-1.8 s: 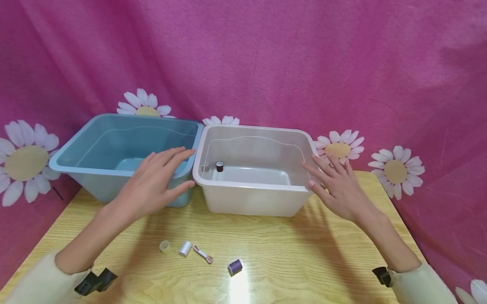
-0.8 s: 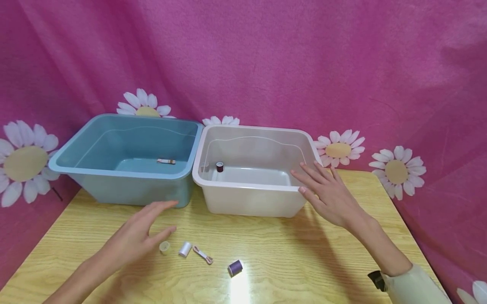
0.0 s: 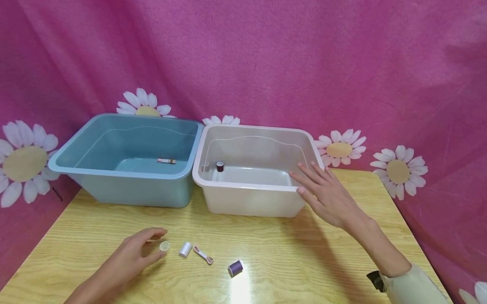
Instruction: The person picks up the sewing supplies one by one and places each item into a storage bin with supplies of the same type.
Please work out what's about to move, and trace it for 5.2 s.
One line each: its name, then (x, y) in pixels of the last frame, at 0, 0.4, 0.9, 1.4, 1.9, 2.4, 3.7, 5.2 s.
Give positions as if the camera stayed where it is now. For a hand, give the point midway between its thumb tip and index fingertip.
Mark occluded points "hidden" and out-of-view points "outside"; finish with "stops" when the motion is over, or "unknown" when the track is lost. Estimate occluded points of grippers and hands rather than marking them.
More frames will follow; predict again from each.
yellow thread spool: (165, 247) (165, 247) (165, 247) (165, 247) (165, 247) (169, 239) (205, 191) (245, 156)
left hand: (174, 238) (174, 241) (174, 243) (176, 244) (175, 244) (178, 234) (210, 190) (249, 157)

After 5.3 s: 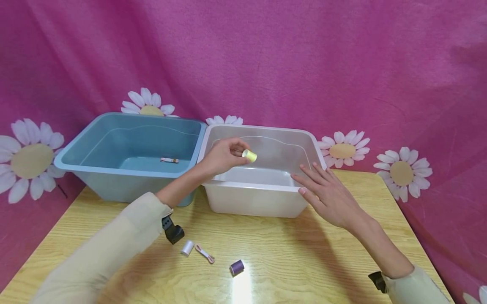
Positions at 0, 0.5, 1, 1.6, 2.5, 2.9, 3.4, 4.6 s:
yellow thread spool: (250, 155) (254, 156) (263, 162) (261, 165) hidden hidden hidden hidden
left hand: (253, 156) (256, 157) (263, 163) (262, 166) (261, 163) (265, 158) (270, 153) (236, 220)

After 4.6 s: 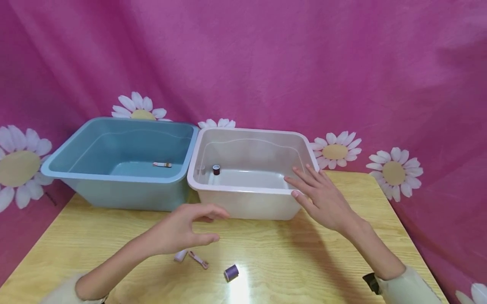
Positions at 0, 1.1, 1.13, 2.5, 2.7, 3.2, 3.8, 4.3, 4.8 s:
white thread spool: (180, 256) (180, 256) (180, 256) (181, 255) (181, 254) (182, 250) (187, 242) (196, 236) (203, 226)
left hand: (228, 225) (190, 250) (190, 250) (191, 250) (191, 249) (191, 245) (196, 239) (202, 232) (208, 223)

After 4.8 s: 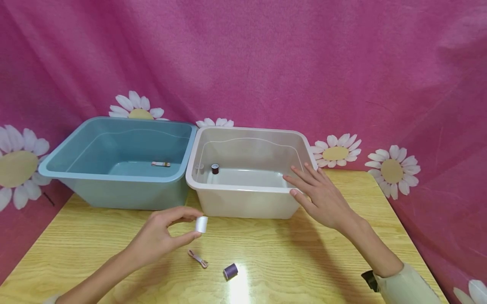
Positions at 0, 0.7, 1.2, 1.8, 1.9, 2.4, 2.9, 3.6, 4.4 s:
white thread spool: (202, 225) (215, 207) (224, 191) (235, 176) (237, 174) (242, 162) (252, 158) stops
left hand: (207, 222) (219, 206) (229, 191) (240, 177) (241, 175) (246, 163) (255, 157) (258, 155) (256, 158)

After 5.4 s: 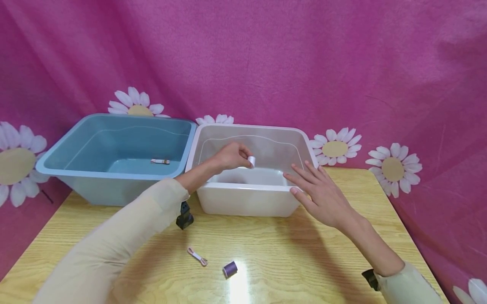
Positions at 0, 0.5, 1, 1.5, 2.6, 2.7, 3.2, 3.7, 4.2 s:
white thread spool: (251, 161) (251, 160) (251, 159) (258, 169) stops
left hand: (255, 163) (255, 163) (255, 162) (254, 160) (257, 158) (257, 159) (258, 169) (255, 196) (250, 223)

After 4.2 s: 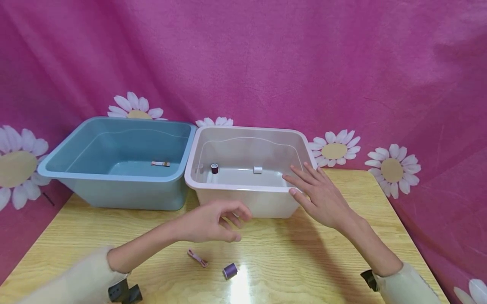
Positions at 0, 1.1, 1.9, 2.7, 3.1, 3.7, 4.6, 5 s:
purple thread spool: (230, 271) (230, 271) (230, 271) (229, 272) (228, 272) (230, 269) (234, 243) (235, 230)
left hand: (249, 225) (239, 258) (235, 268) (233, 268) (234, 268) (235, 264) (239, 240) (239, 227)

